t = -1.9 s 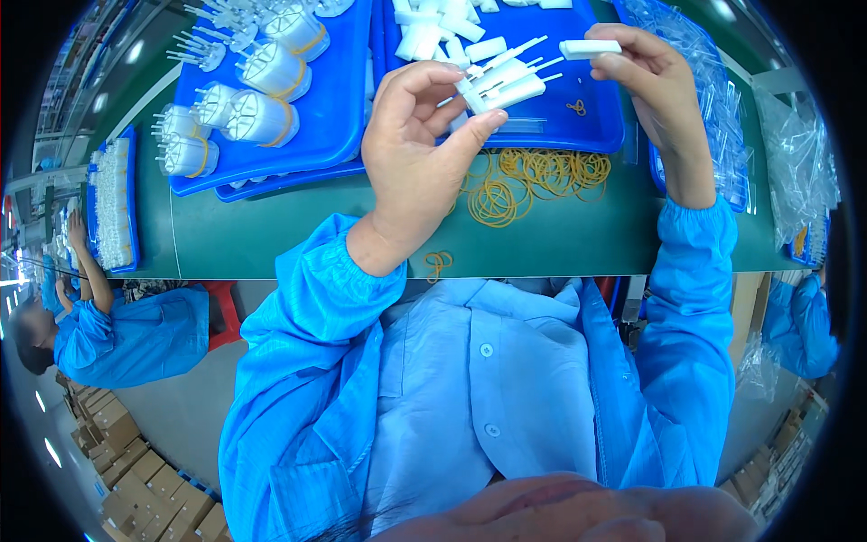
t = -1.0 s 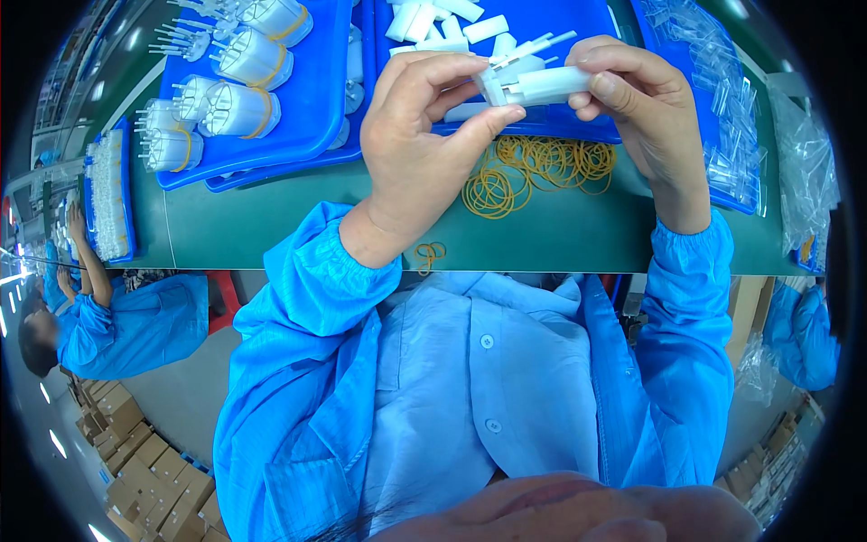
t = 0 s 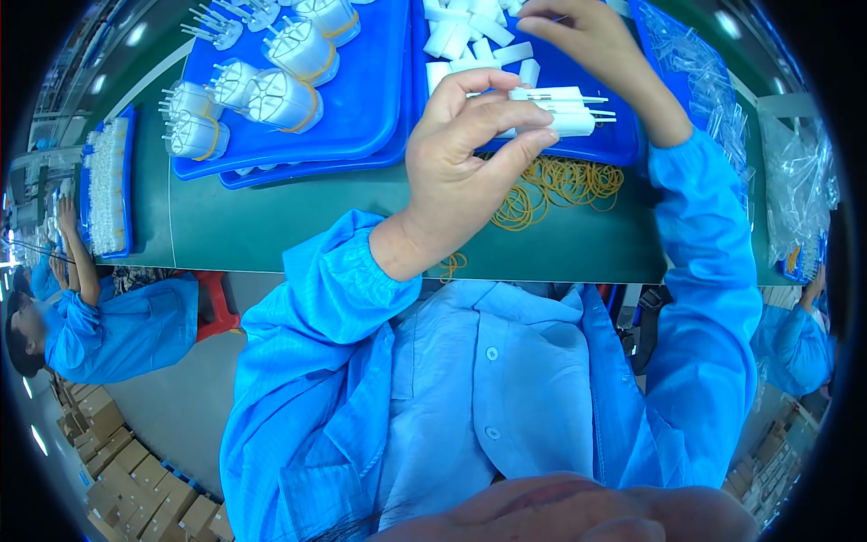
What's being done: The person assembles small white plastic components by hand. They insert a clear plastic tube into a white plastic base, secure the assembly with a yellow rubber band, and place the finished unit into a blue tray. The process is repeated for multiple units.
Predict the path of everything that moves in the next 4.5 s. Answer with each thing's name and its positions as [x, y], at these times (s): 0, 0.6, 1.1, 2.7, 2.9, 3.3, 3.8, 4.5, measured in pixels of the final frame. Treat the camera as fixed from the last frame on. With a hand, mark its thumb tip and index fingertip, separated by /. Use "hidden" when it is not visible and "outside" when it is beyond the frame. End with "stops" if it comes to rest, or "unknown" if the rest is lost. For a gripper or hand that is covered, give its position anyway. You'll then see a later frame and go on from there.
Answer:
white pronged plastic base assembly: [553, 112] [533, 92] [546, 97] [546, 97] [546, 98] [547, 99] [554, 108] [545, 100]
white foam insert: hidden [589, 33] [625, 77] [604, 90] [603, 94] [591, 94] [566, 108] [560, 112]
left hand: [540, 142]/[544, 120] [526, 127]/[499, 72] [523, 127]/[513, 83] [531, 122]/[513, 79] [531, 125]/[515, 80] [540, 127]/[520, 81] [546, 136]/[532, 86] [543, 141]/[533, 90]
right hand: [531, 26]/[534, 21] [598, 38]/[588, 22] [650, 76]/[647, 54] [622, 98]/[621, 67] [626, 98]/[619, 69] [635, 101]/[616, 75] [603, 112]/[594, 97] [489, 13]/outside

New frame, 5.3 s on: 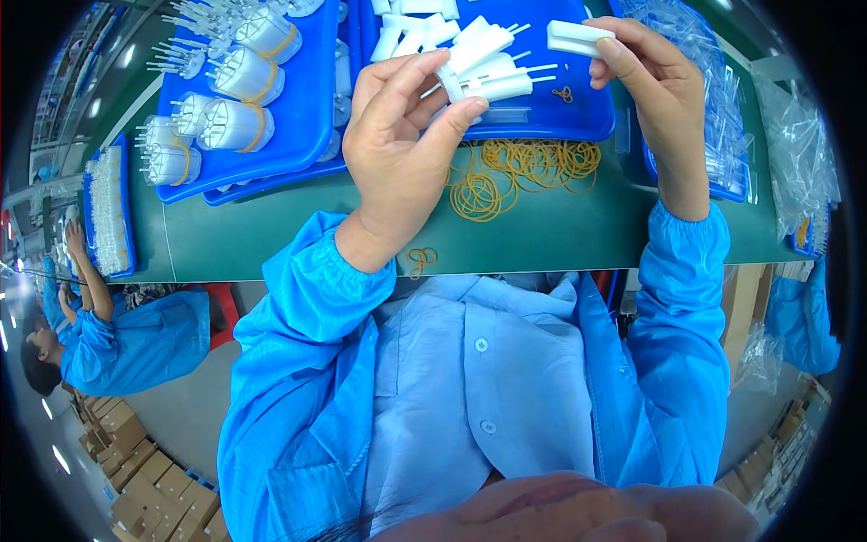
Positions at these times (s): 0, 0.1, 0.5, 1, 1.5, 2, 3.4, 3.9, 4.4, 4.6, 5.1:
white pronged plastic base assembly: [482, 68] [493, 75] [489, 72] [496, 76] [496, 76] [493, 77] [494, 83] [524, 94] [490, 72] stops
white foam insert: [580, 38] [575, 45] [567, 63] [568, 69] [549, 81] [538, 73] hidden hidden hidden hidden hidden
clear plastic sleeve: hidden hidden hidden hidden hidden hidden hidden [693, 68] [602, 62] stops
left hand: [479, 108]/[454, 53] [483, 110]/[462, 57] [482, 107]/[457, 52] [482, 114]/[465, 62] [477, 117]/[465, 67] [483, 109]/[465, 60] [451, 95]/[447, 60] [495, 108]/[486, 63] [469, 93]/[454, 48] stops
right hand: [607, 47]/[588, 24] [607, 54]/[588, 29] [598, 64]/[578, 42] [595, 59]/[565, 49] [577, 69]/[552, 56] [581, 69]/[555, 51] [707, 91]/[717, 94] [701, 96]/[699, 79] [632, 79]/[611, 42] [640, 79]/[613, 44] [643, 69]/[611, 40]

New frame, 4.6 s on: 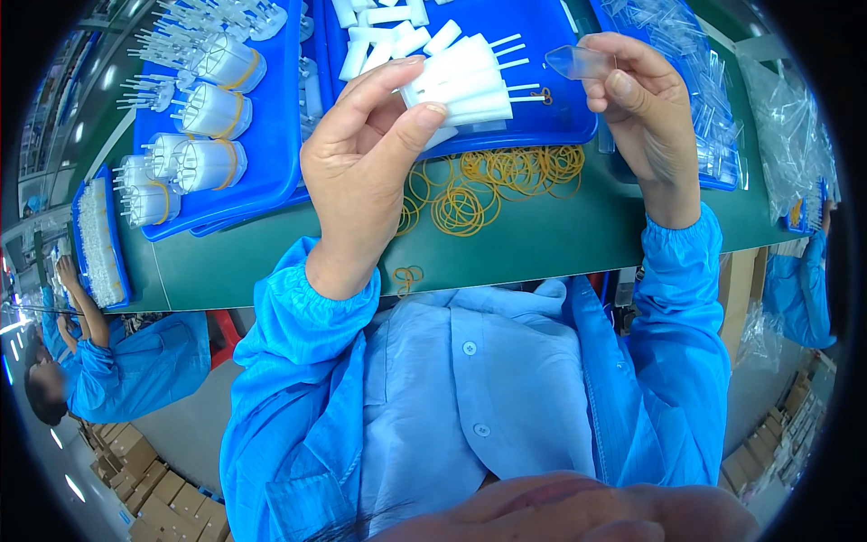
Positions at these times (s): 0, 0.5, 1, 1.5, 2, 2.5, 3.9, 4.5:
white pronged plastic base assembly: [458, 84] [465, 83] [472, 86] [479, 96] [478, 100] [469, 102] [473, 104] [473, 110]
clear plastic sleeve: [580, 62] [586, 63] [572, 71] [560, 82] [556, 87] [541, 98] [528, 77] [492, 50]
left hand: [437, 115]/[419, 66] [443, 111]/[424, 67] [455, 118]/[438, 72] [483, 127]/[471, 78] [476, 123]/[462, 78] [485, 130]/[482, 94] [479, 122]/[445, 111] [473, 115]/[441, 116]
right hand: [621, 78]/[591, 41] [625, 66]/[589, 37] [601, 82]/[572, 52] [584, 93]/[563, 62] [580, 103]/[564, 70] [572, 108]/[550, 73] [563, 56]/[529, 45] [502, 96]/outside

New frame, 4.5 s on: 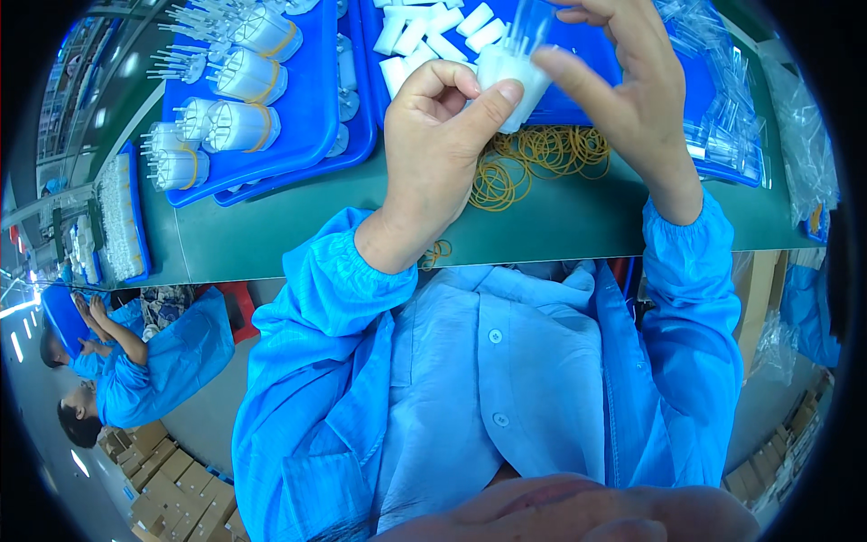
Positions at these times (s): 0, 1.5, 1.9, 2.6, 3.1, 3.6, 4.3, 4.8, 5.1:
white pronged plastic base assembly: [509, 84] [490, 59] [493, 75] [483, 58] [477, 58] [474, 51] [489, 61] stops
left hand: [510, 88]/[478, 88] [503, 97]/[446, 64] [508, 105]/[466, 64] [493, 87]/[461, 46] [488, 88]/[458, 50] [488, 79]/[452, 38] [483, 89]/[464, 44] [495, 96]/[472, 42] [499, 97]/[477, 45]
right hand: [538, 70]/outside outside [619, 34]/[632, 23] [626, 36]/[634, 20] [635, 37]/[645, 28] [640, 11]/outside [619, 46]/[610, 8] [619, 46]/[602, 12] [625, 50]/[610, 13]

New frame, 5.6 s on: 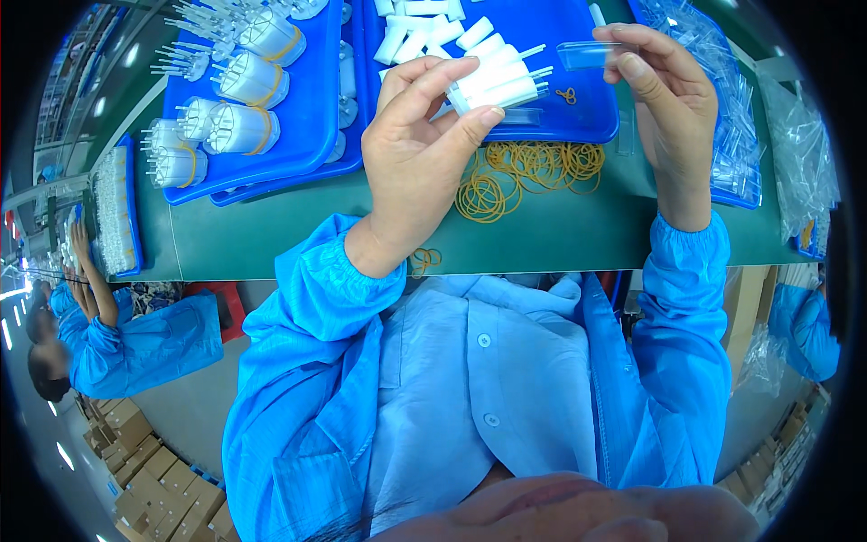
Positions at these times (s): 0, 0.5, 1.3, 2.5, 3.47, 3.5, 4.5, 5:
white pronged plastic base assembly: [493, 81] [497, 83] [486, 89] [505, 101] [504, 96] [504, 96] [491, 83] [473, 69]
clear plastic sleeve: [596, 54] [566, 77] [551, 87] [521, 55] [518, 84] [517, 86] [503, 80] hidden
left hand: [496, 117]/[482, 63] [502, 118]/[490, 65] [507, 119]/[502, 93] [505, 104]/[479, 96] [460, 95]/[485, 85] [460, 94]/[482, 84] [471, 96]/[459, 81] [475, 107]/[447, 70]
right hand: [629, 66]/[611, 34] [600, 81]/[584, 48] [588, 87]/[574, 58] [506, 144]/[537, 16] [513, 124]/[533, 37] [511, 123]/[530, 39] [500, 121]/[522, 42] [659, 20]/[667, 26]

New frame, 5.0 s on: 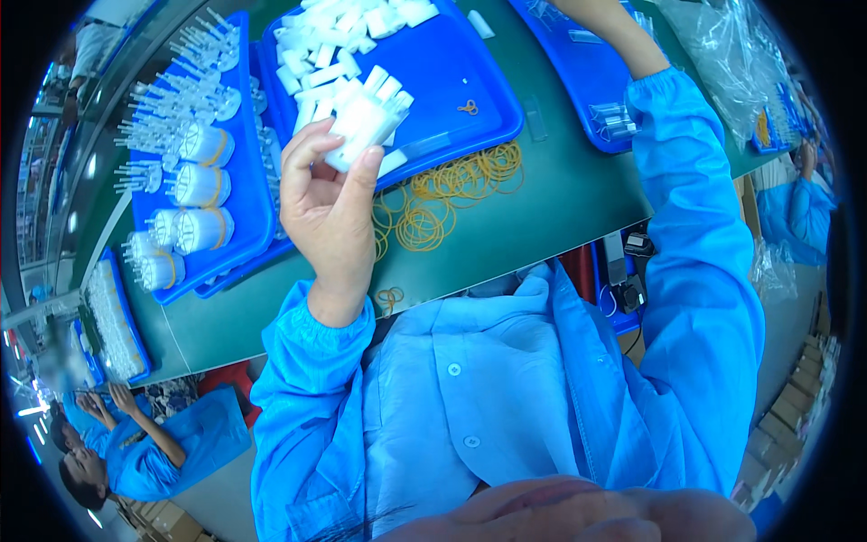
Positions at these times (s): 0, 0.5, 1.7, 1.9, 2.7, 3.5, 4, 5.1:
clear plastic sleeve: hidden hidden [458, 42] [436, 62] [465, 57] [452, 61] [440, 85] [430, 92]
left hand: [378, 154]/[341, 133] [380, 159]/[353, 140] [392, 146]/[365, 118] [377, 151]/[347, 115] [365, 148]/[343, 111] [385, 155]/[352, 111] [389, 157]/[358, 114] [381, 151]/[361, 116]
right hand: outside [539, 27]/[538, 13] [488, 44]/[470, 20] [469, 55]/[443, 36] [492, 36]/[456, 32] [490, 48]/[458, 34] [469, 66]/[443, 54] [461, 77]/[430, 70]

